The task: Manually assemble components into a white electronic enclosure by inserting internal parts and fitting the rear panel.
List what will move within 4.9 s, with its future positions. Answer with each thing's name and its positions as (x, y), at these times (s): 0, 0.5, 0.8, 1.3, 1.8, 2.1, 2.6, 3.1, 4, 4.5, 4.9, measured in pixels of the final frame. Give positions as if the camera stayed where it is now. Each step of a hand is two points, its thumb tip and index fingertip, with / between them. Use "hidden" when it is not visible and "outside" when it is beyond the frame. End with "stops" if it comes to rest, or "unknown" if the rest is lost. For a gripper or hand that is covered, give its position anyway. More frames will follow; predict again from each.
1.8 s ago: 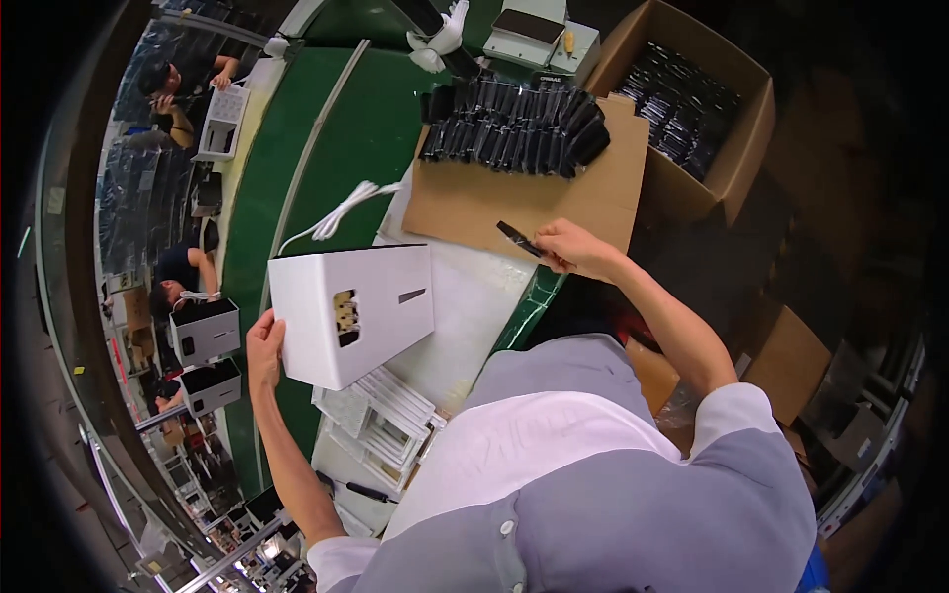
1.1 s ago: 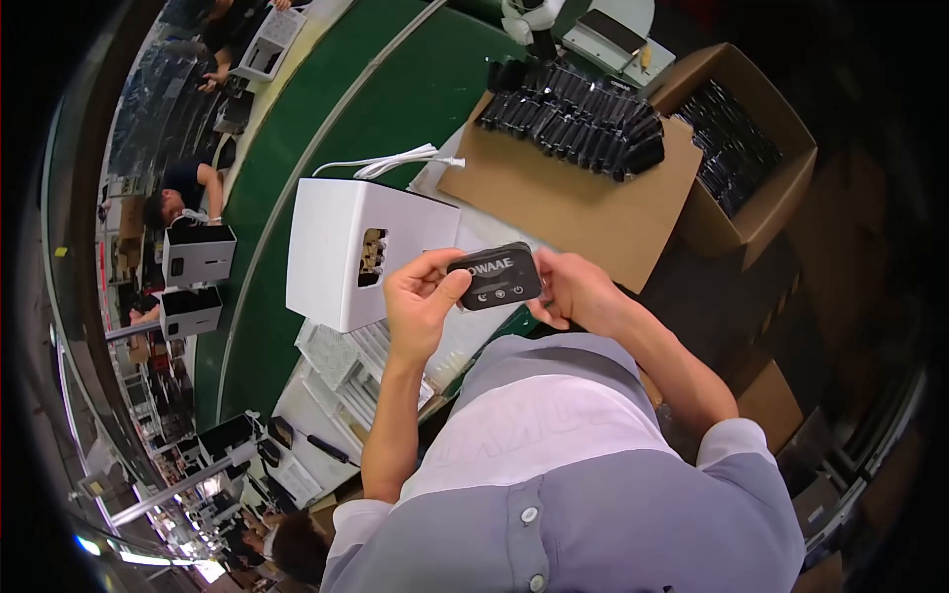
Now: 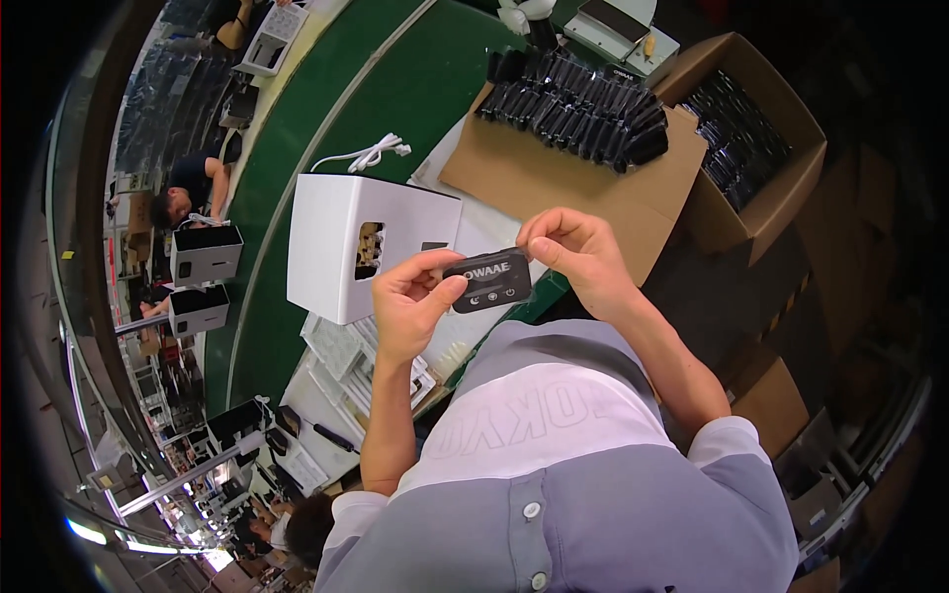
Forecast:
black OWAAE control panel: (488, 280) (494, 275) (485, 270) (496, 285) (489, 257) (483, 256) (477, 272) (478, 255) (472, 253) (480, 252) (481, 253)
left hand: (461, 278)/(458, 256) (461, 275)/(459, 256) (438, 261)/(439, 256) (456, 272)/(477, 266) (466, 273)/(473, 264) (463, 273)/(470, 264) (455, 287)/(461, 279) (458, 272)/(465, 261) (456, 266)/(462, 259) (465, 266)/(472, 257) (470, 268)/(475, 259)
right hand: (534, 244)/(532, 247) (517, 252)/(512, 237) (514, 253)/(512, 237) (518, 261)/(514, 261) (555, 209)/(543, 196) (518, 246)/(520, 253) (507, 240)/(517, 248) (505, 253)/(517, 270) (488, 277)/(501, 290) (496, 259)/(509, 261) (503, 260)/(509, 243)

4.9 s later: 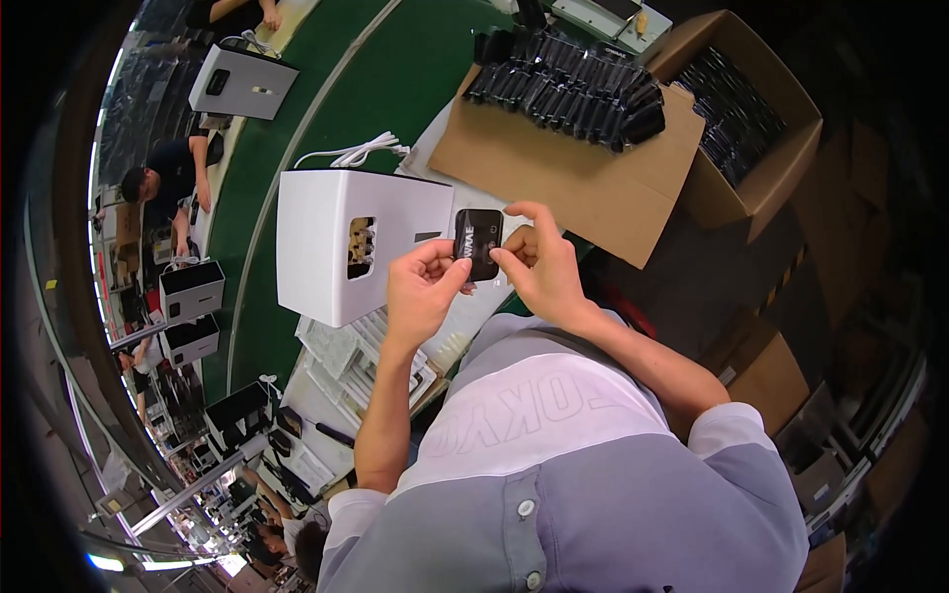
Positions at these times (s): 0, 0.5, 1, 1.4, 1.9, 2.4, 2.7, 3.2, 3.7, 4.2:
black OWAAE control panel: (477, 245) (471, 241) (451, 253) (438, 251) (412, 225) (377, 224) stops
left hand: (467, 260)/(471, 251) (472, 270)/(469, 249) (298, 251)/(275, 230) (294, 230)/(306, 227) (286, 243)/(282, 233) (301, 230)/(297, 219) (303, 229)/(299, 219) (306, 229)/(299, 220) (312, 224)/(298, 213) (309, 221)/(300, 210)
right hand: (501, 250)/(506, 232) (484, 255)/(481, 256) (454, 255)/(467, 262) (446, 248)/(453, 258) (411, 224)/(421, 232) (375, 226)/(388, 232) (372, 229)/(387, 233) (373, 229)/(391, 231) (363, 232)/(388, 227) (379, 251)/(393, 243)

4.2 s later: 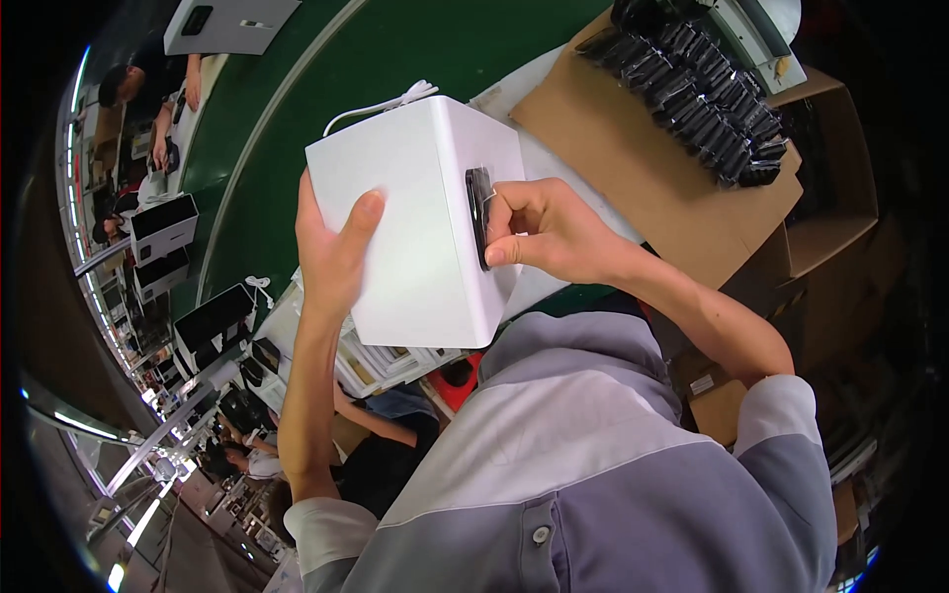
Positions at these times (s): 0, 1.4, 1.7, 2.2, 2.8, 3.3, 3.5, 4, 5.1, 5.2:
white enclosure with power cord: (418, 222) (421, 214) (427, 204) outside outside outside stops
black OWAAE control panel: (480, 218) (466, 207) (493, 206) outside hidden hidden hidden hidden hidden hidden
white enclosure with power cord: (216, 328) (216, 328) (216, 328) (216, 328) (216, 328) (216, 328) (216, 328) (216, 328) (218, 307) (217, 305)
left hand: (381, 192)/(351, 157) (340, 223)/(352, 207) (354, 200)/(360, 188) outside outside (438, 151)/(437, 145) (470, 271)/(471, 263) (423, 344)/(415, 332) (208, 326)/(185, 311) (206, 325)/(184, 309)
right hand: (486, 262)/(504, 252) (529, 170)/(522, 174) (567, 165)/(571, 152) (579, 145)/(581, 119) (580, 155)/(583, 126) (579, 149)/(585, 121) (577, 144)/(582, 117) (586, 138)/(585, 108) (530, 232)/(527, 195) (532, 232)/(528, 197)

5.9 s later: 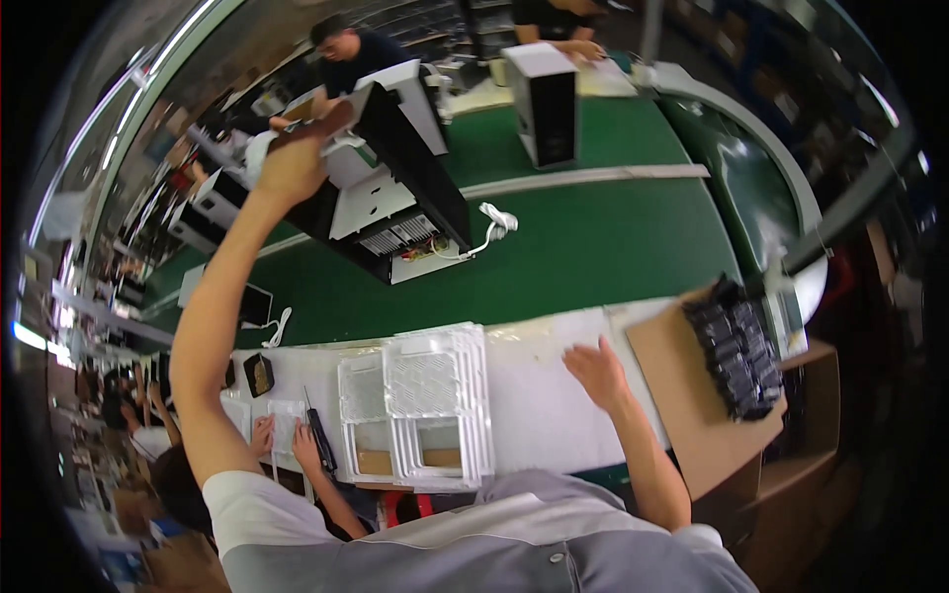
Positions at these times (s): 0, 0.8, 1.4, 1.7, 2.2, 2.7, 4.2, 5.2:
white enclosure with power cord: (378, 185) (590, 381) (606, 381) stops
white rear panel with grille: (426, 408) (426, 408) (426, 408) (415, 392) (651, 412) (635, 393) (598, 381) (595, 381)
left hand: (309, 157)/(343, 107) (562, 295)/(576, 282) (458, 440)/(443, 437) (444, 448)/(432, 444) (547, 441)/(560, 430) (562, 333)/(555, 313) (575, 294)/(573, 284) (571, 296)/(571, 285)
right hand: (603, 338)/(573, 347) (649, 387)/(656, 375) (686, 415)/(684, 409) (682, 382)/(679, 370) (707, 423)/(708, 384) (694, 438)/(680, 425) (611, 449)/(596, 468) (606, 454)/(589, 473)

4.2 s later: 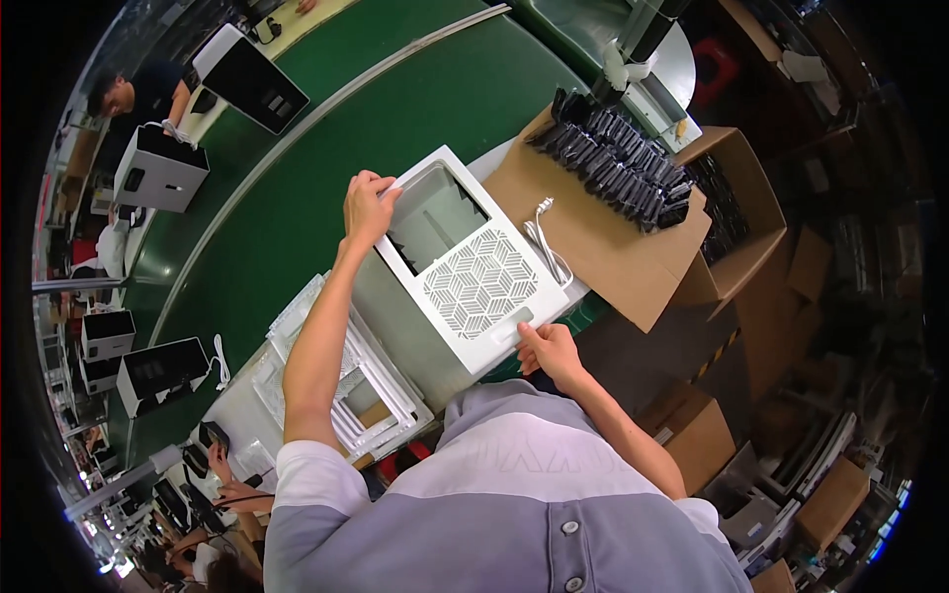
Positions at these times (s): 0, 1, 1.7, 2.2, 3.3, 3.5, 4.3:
white rear panel with grille: (469, 261) (464, 267) (462, 262) (459, 267) (461, 266) (458, 267) (442, 263)
left hand: (398, 189)/(392, 182) (395, 194)/(391, 184) (395, 189)/(392, 185) (394, 195)/(391, 191) (409, 198)/(393, 194) (407, 197)/(391, 193) (510, 343)/(506, 326)
right hand: (521, 323)/(520, 349) (520, 330)/(516, 357) (522, 326)/(515, 355) (525, 326)/(513, 358) (459, 345)/(449, 291) (454, 342)/(443, 290) (640, 278)/(635, 279)

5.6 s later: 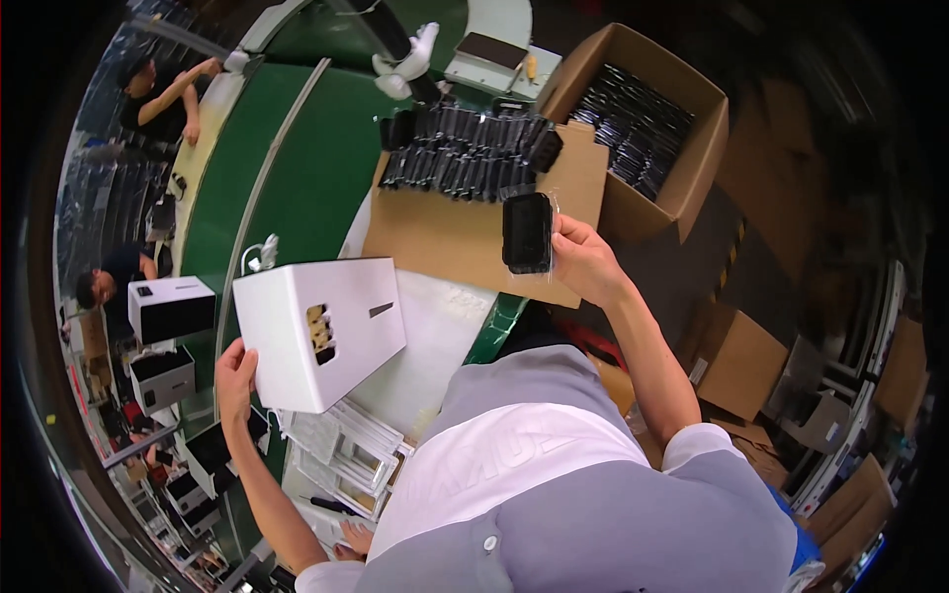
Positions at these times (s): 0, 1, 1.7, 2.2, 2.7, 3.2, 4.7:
black OWAAE control panel: (526, 233) (426, 281) (414, 320) (418, 355) (396, 329) (406, 347) (415, 356)
black OWAAE control panel: hidden (464, 272) (506, 251) stops
left hand: (254, 351)/(260, 346) (417, 289)/(423, 293) (389, 326)/(407, 320) (400, 348)/(407, 344) (378, 342)/(383, 339) (374, 355)/(369, 341) (376, 361)/(368, 357)
right hand: (554, 232)/(541, 239) (472, 279)/(488, 287) (426, 289)/(414, 290) (416, 337)/(412, 329) (413, 367)/(410, 328) (432, 334)/(430, 327) (454, 337)/(454, 337)

